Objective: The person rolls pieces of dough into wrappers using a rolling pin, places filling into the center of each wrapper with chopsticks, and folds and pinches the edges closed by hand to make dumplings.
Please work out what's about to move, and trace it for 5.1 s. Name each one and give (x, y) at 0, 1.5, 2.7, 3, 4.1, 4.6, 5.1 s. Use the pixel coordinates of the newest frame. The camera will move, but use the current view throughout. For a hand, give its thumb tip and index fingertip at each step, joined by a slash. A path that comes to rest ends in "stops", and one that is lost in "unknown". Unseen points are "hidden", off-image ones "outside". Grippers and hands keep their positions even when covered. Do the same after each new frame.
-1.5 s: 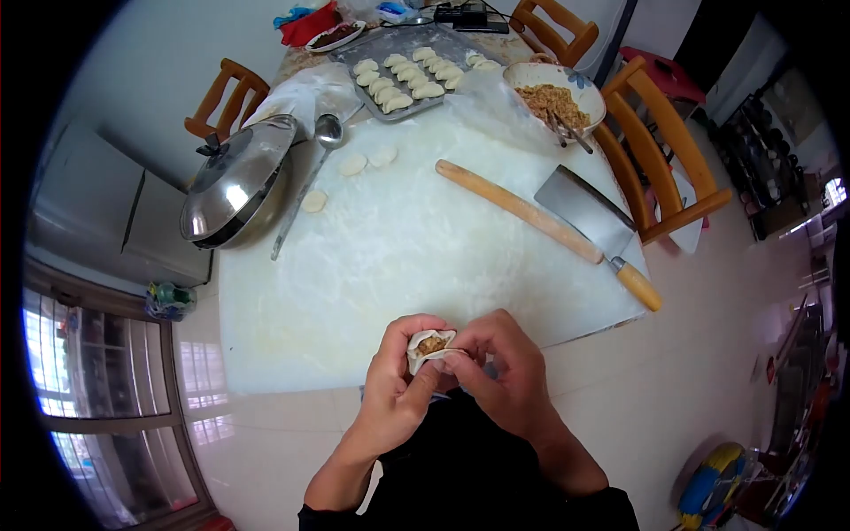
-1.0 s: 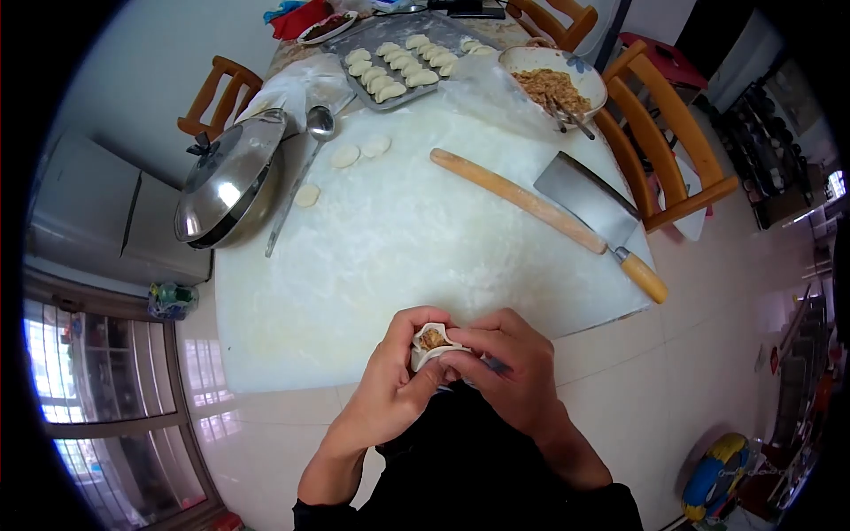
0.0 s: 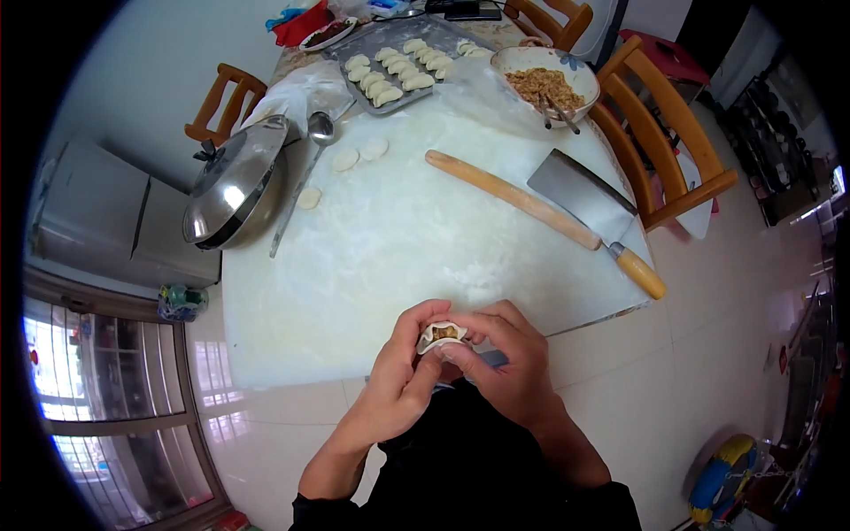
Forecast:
pleated dumpling: (442, 337) (435, 336) (443, 352) (435, 346) (423, 345) (418, 336) (412, 334)
left hand: (441, 354)/(447, 305) (425, 340)/(438, 315) (433, 350)/(448, 329) (433, 348)/(447, 328) (423, 353)/(433, 325) (415, 346)/(424, 310) (413, 348)/(420, 310)
right hand: (451, 349)/(453, 319) (431, 344)/(432, 323) (433, 350)/(438, 339) (436, 345)/(440, 335) (437, 342)/(446, 341) (427, 347)/(441, 334) (422, 339)/(436, 335)

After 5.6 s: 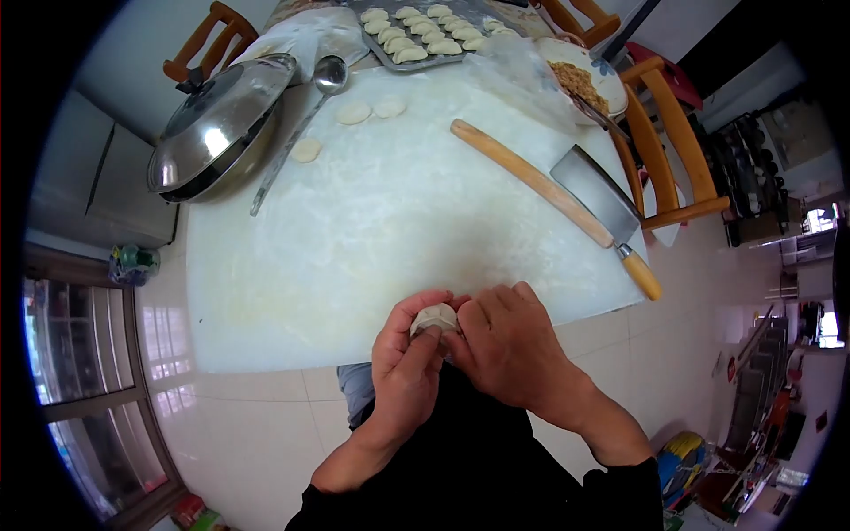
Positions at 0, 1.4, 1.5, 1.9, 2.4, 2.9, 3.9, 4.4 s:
pleated dumpling: (436, 323) (421, 320) (421, 320) (418, 313) (441, 236) outside (486, 20) (487, 15)
left hand: (434, 329)/(444, 293) (414, 332)/(420, 303) (412, 334)/(418, 304) (419, 321)/(423, 268) (363, 320)/(337, 268) (303, 281)/(281, 236) (279, 245)/(275, 223) (300, 322)/(278, 268)
right hand: (452, 335)/(468, 323) (428, 342)/(451, 341) (428, 345)/(451, 342) (429, 331)/(416, 290) (441, 251)/(437, 226) outside (485, 19)/(476, 15) (452, 3)/outside

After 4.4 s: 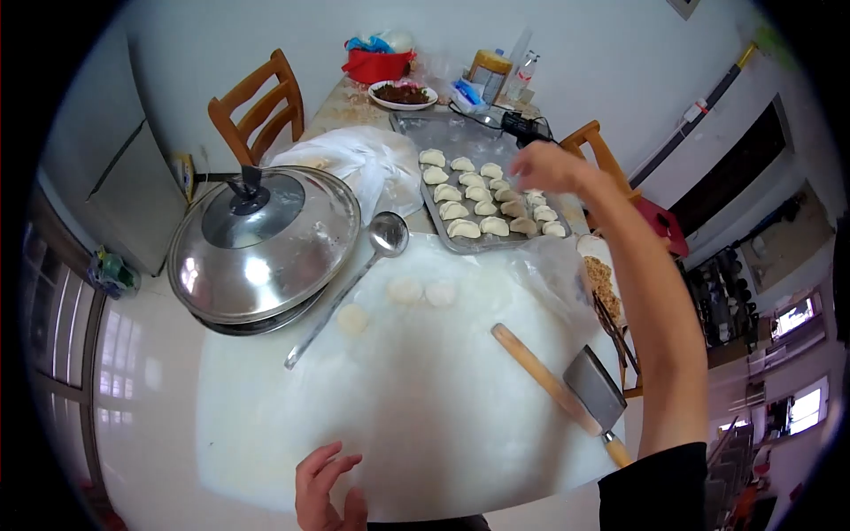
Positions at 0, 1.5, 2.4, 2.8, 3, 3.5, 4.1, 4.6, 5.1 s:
round dough piece: (441, 292) (412, 385) (429, 413) (427, 415) (427, 403) (434, 411) (433, 412) stops
wooden rolling pin: (547, 381) (546, 424) (504, 481) (500, 480) (496, 480) (480, 416) (478, 414) (478, 420) (474, 434)
left hand: (348, 495)/(338, 456) (417, 434)/(409, 398) (438, 439)/(457, 425) (443, 450)/(452, 427) (454, 436)/(450, 418) (452, 409)/(439, 409) (457, 407)/(451, 403) (448, 416)/(433, 411) (446, 427)/(429, 426)
right hand: (521, 190)/(513, 176) (549, 439)/(556, 428) (514, 496)/(514, 482) (510, 494)/(510, 479) (508, 495)/(506, 480) (494, 369)/(529, 339) (500, 371)/(530, 339) (494, 393)/(522, 357) (493, 407)/(515, 371)

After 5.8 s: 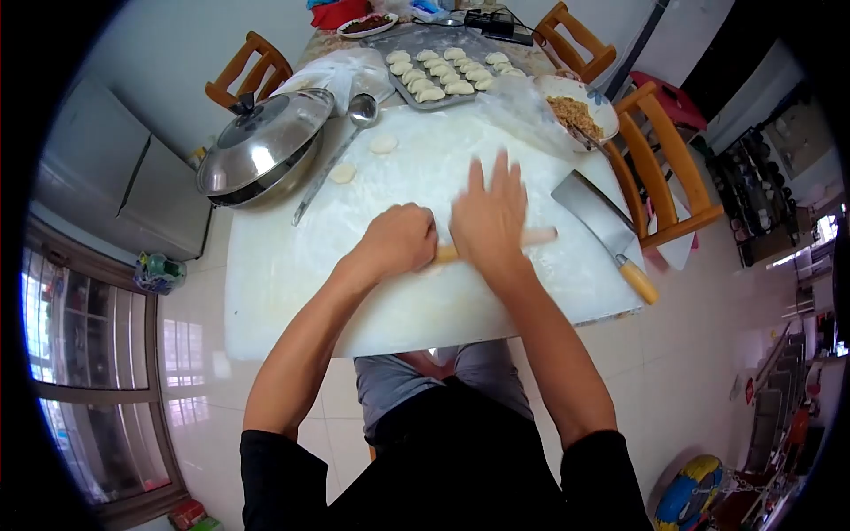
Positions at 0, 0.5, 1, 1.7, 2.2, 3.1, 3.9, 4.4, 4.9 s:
wooden rolling pin: (470, 250) (466, 239) (461, 234) (466, 267) (462, 246) (456, 250) (471, 285) (469, 285) (456, 254)
left hand: (430, 235)/(421, 238) (432, 229)/(423, 230) (415, 224)/(401, 229) (425, 244)/(416, 243) (420, 237)/(412, 231) (415, 242)/(411, 245) (406, 249)/(402, 247) (406, 251)/(398, 249) (416, 243)/(413, 237)
right hand: (465, 198)/(480, 158) (461, 181)/(477, 145) (450, 166)/(473, 129) (471, 232)/(481, 193) (467, 192)/(481, 155) (451, 191)/(468, 161) (468, 259)/(475, 215) (473, 264)/(476, 224) (455, 202)/(468, 164)

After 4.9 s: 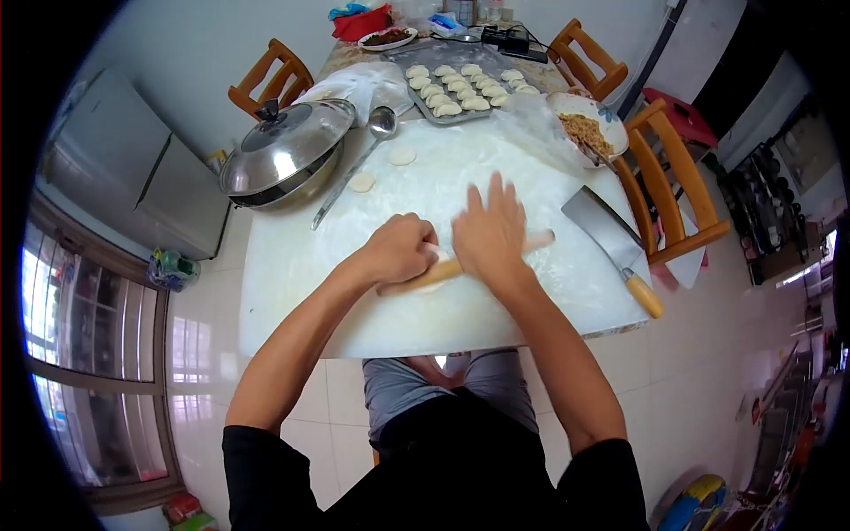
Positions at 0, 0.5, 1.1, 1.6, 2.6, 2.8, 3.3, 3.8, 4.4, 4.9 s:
round dough piece: (428, 269) (428, 271) (427, 269) (416, 283) (416, 283) (414, 254) (446, 244) (453, 208) (495, 222) (510, 203)
wooden rolling pin: (467, 264) (462, 252) (455, 247) (471, 290) (474, 303) (515, 253) (526, 217) stops
pair of dark chopsticks: (599, 155) (599, 155) (599, 155) (599, 155) (599, 155) (599, 155) (599, 155) (599, 155) (613, 112) (637, 119)
left hand: (430, 252)/(427, 246) (418, 244)/(409, 242) (417, 238)/(408, 241) (406, 275)/(402, 274) (407, 278)/(400, 270) (403, 277)/(398, 270) (424, 216)/(434, 213) (434, 188)/(447, 177) (495, 200)/(505, 206) (508, 185)/(519, 195)
right hand: (469, 213)/(482, 177) (460, 200)/(476, 166) (445, 197)/(459, 159) (474, 262)/(477, 231) (486, 310)/(484, 277) (536, 266)/(539, 243) (463, 260)/(459, 237) (463, 197)/(473, 192) (614, 86)/(616, 101) (646, 100)/(638, 114)

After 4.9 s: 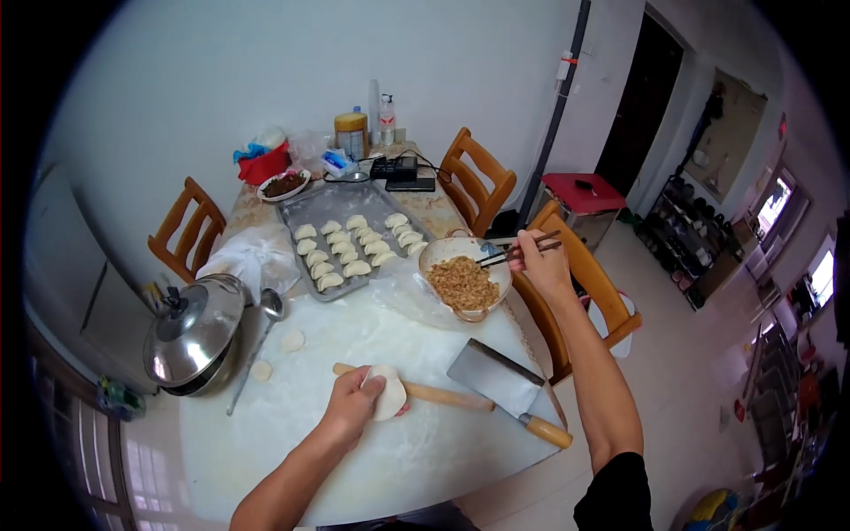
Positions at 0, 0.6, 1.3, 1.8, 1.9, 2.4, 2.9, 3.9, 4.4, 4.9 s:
round dough piece: (385, 393) (398, 376) (416, 346) (389, 396) (378, 407) (333, 444) (308, 455) (294, 456) (298, 466) (303, 473)
pair of dark chopsticks: (518, 250) (517, 251) (539, 262) (460, 361) (450, 365) (363, 409) (355, 415) (372, 420) (367, 428) (377, 430)
dollop of meat filling: hidden hidden hidden (387, 400) (376, 409) (329, 445) (304, 456) (293, 459) (296, 469) (302, 475)
left hand: (380, 378)/(394, 382) (394, 373)/(408, 359) (400, 327)/(413, 324) (348, 359)/(399, 369) (336, 372)/(386, 379) (292, 410)/(341, 418) (247, 430)/(310, 428) (237, 437)/(299, 432) (248, 436)/(305, 443) (254, 441)/(310, 451)
right hand: (521, 232)/(516, 248) (527, 231)/(519, 244) (563, 244)/(551, 255) (467, 333)/(453, 348) (452, 340)/(441, 355) (330, 396)/(338, 409) (366, 392)/(359, 409) (394, 396)/(375, 410) (359, 403)/(353, 419) (367, 404)/(363, 420)

